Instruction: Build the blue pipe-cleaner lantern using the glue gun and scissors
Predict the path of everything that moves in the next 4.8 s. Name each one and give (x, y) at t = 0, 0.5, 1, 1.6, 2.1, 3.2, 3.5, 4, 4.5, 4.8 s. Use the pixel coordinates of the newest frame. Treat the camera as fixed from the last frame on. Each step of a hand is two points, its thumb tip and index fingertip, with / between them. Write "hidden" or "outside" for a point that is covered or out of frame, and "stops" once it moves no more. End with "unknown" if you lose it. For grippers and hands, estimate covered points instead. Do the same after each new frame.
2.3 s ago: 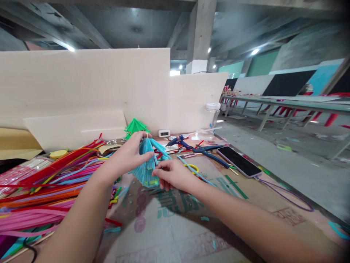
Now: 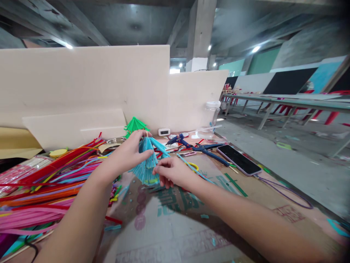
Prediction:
short blue pipe-cleaner piece: hidden hidden (154, 154) (156, 151) (159, 143) (157, 145) (154, 154) (166, 138) (163, 140) (154, 145)
left hand: (152, 150)/(152, 138) (152, 151)/(152, 138) (151, 144)/(147, 127) (155, 137)/(154, 142) (138, 129)/(140, 135) (150, 137)/(150, 135) (155, 147)/(153, 152) (158, 148)/(152, 147) (136, 126)/(139, 136) (132, 132)/(132, 136)
right hand: (155, 171)/(154, 176) (153, 171)/(153, 177) (155, 168)/(155, 175) (156, 161)/(159, 165) (164, 152)/(165, 159) (162, 154)/(164, 158) (157, 162)/(158, 166) (169, 147)/(167, 150) (168, 150)/(167, 152) (160, 161)/(160, 165)

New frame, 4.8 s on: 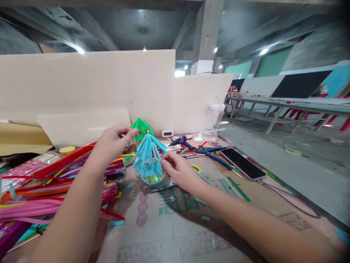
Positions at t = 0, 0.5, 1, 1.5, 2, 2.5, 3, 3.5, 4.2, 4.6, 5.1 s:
short blue pipe-cleaner piece: (157, 145) (157, 148) (156, 154) (156, 153) (157, 153) (155, 153) stops
left hand: (137, 132)/(137, 136) (159, 148)/(158, 152) (156, 141)/(155, 147) (158, 143)/(157, 147) (158, 145)/(156, 150) (154, 140)/(153, 144) (149, 135)/(150, 133) (151, 136)/(150, 136) (155, 151)/(152, 135) (156, 152)/(153, 136) (156, 148)/(154, 137)
right hand: (163, 161)/(163, 164) (162, 162)/(163, 165) (160, 165)/(161, 171) (160, 163)/(161, 170) (160, 161)/(164, 162) (160, 163)/(161, 170) (159, 164)/(161, 171) (157, 168)/(159, 175) (157, 169)/(158, 175) (155, 166)/(156, 172) (155, 166)/(156, 171)

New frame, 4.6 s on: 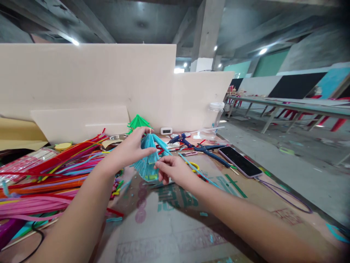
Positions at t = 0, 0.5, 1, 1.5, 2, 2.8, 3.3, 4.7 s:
right hand: (155, 163)/(156, 169) (154, 163)/(155, 167) (154, 167)/(156, 169) (153, 169)/(155, 172) (152, 170)/(155, 173) (154, 167)/(156, 171) stops

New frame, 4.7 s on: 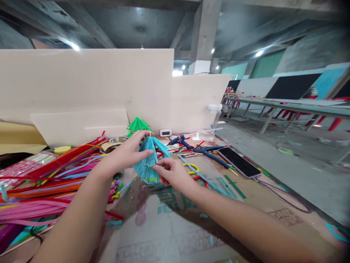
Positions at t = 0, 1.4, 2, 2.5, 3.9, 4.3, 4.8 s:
blue pipe-cleaner lantern: (150, 161) (150, 161) (150, 161) (150, 161) (154, 158) (155, 158) (155, 155)
dark blue glue gun: (177, 141) (177, 141) (177, 141) (177, 141) (177, 141) (177, 140) (184, 118)
short blue pipe-cleaner piece: (154, 153) (155, 153) (155, 153) (154, 152) (152, 146) (151, 145) (133, 121)
left hand: (152, 151)/(154, 136) (153, 152)/(155, 136) (153, 150)/(155, 136) (153, 150)/(154, 136) (156, 168)/(159, 140) (156, 153)/(164, 149) (140, 126)/(144, 125)
right hand: (153, 167)/(155, 170) (154, 169)/(156, 173) (154, 169)/(156, 172) (153, 167)/(157, 171) (184, 147)/(188, 141) (179, 145)/(181, 145) (187, 126)/(185, 125)

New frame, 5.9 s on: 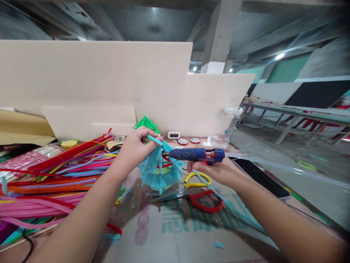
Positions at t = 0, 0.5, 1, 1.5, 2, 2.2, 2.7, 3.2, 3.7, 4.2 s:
dark blue glue gun: hidden (194, 156) (190, 158) (190, 159) (190, 160) (191, 162) (188, 167) (184, 174) stops
right hand: (190, 165)/(191, 170) (187, 163)/(191, 169) (183, 164)/(179, 159) (183, 163)/(180, 157) (183, 165)/(187, 164) (184, 166)/(189, 166) (184, 173)/(190, 171) (181, 179)/(184, 173) (182, 180)/(186, 176) (182, 178)/(190, 173)

